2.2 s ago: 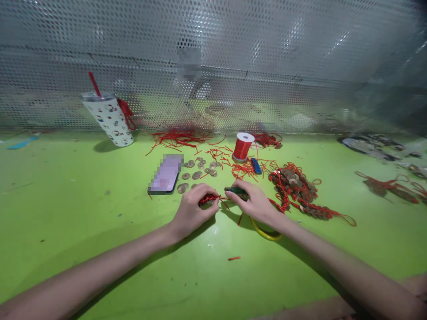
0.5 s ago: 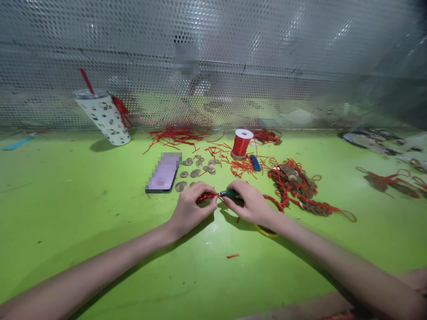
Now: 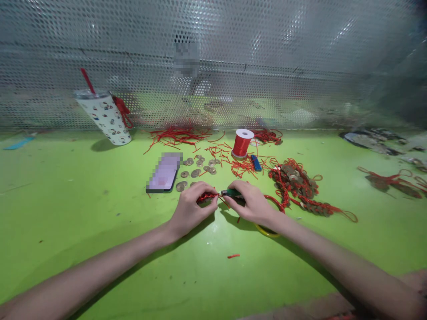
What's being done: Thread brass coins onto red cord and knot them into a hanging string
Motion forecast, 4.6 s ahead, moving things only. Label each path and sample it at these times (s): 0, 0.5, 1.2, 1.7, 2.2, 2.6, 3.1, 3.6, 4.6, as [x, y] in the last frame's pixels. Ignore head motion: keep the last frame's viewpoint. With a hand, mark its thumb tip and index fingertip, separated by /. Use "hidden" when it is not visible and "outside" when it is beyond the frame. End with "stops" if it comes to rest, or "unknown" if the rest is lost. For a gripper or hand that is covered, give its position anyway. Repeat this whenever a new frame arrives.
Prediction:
green lighter: [232, 193] [233, 193] [232, 193] [232, 194] [238, 188] [236, 189] [240, 189] [247, 189] [247, 189]
right hand: [224, 197]/[231, 198] [224, 197]/[233, 198] [225, 198]/[231, 198] [225, 199]/[231, 198] [227, 189]/[232, 193] [227, 189]/[232, 187] [225, 196]/[221, 199] [222, 195]/[220, 198] [224, 192]/[224, 200]

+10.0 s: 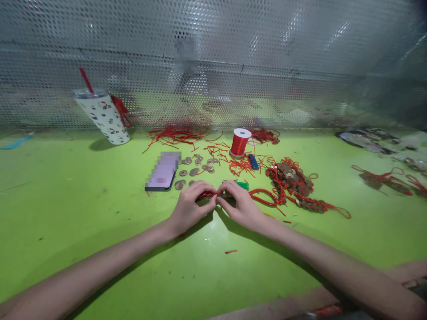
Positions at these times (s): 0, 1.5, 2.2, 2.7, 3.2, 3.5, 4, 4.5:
right hand: [218, 198]/[220, 199] [217, 193]/[217, 197] [219, 191]/[219, 197] [218, 191]/[218, 196] [216, 194]/[216, 199] [218, 191]/[217, 197] [215, 200]/[211, 202] [232, 186]/[232, 181]

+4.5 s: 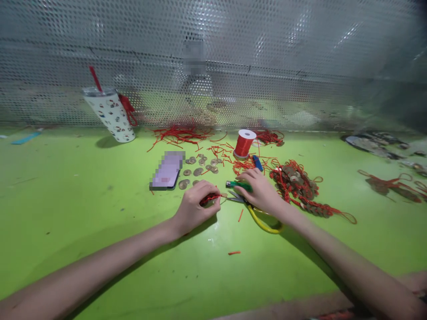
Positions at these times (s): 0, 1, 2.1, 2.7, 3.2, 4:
green lighter: [239, 186] [238, 187] [233, 193] stops
right hand: [235, 186]/[236, 182] [230, 189]/[234, 191] [225, 198]/[232, 199] stops

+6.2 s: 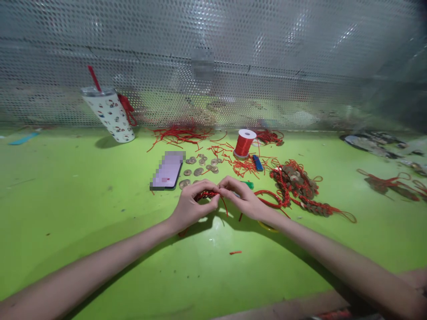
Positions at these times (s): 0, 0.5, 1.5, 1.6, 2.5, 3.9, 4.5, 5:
right hand: [219, 190]/[220, 195] [226, 178]/[227, 193] [222, 187]/[224, 194] [223, 188]/[225, 194] [221, 193]/[222, 197] [222, 192]/[223, 199] [226, 187]/[226, 194] [223, 193]/[223, 198]

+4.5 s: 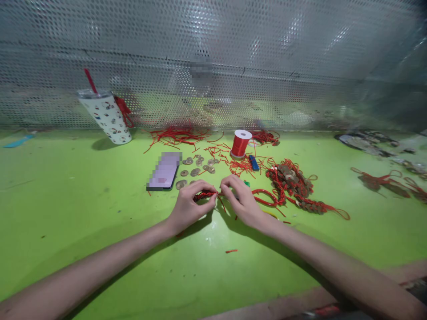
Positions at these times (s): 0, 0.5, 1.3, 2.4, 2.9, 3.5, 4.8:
brass coin string on red cord: [204, 196] [206, 197] [206, 193] [203, 197] [205, 207] [211, 207] [211, 191]
left hand: [215, 195]/[218, 196] [217, 197]/[219, 196] [217, 193]/[217, 185] [218, 193]/[218, 195] [222, 195]/[222, 187] [224, 196]/[221, 195] [211, 190]/[220, 182]
right hand: [222, 187]/[222, 194] [219, 193]/[220, 198] [220, 188]/[220, 195] [221, 188]/[221, 196] [225, 182]/[225, 188] [228, 180]/[229, 183] [220, 211]/[212, 211]

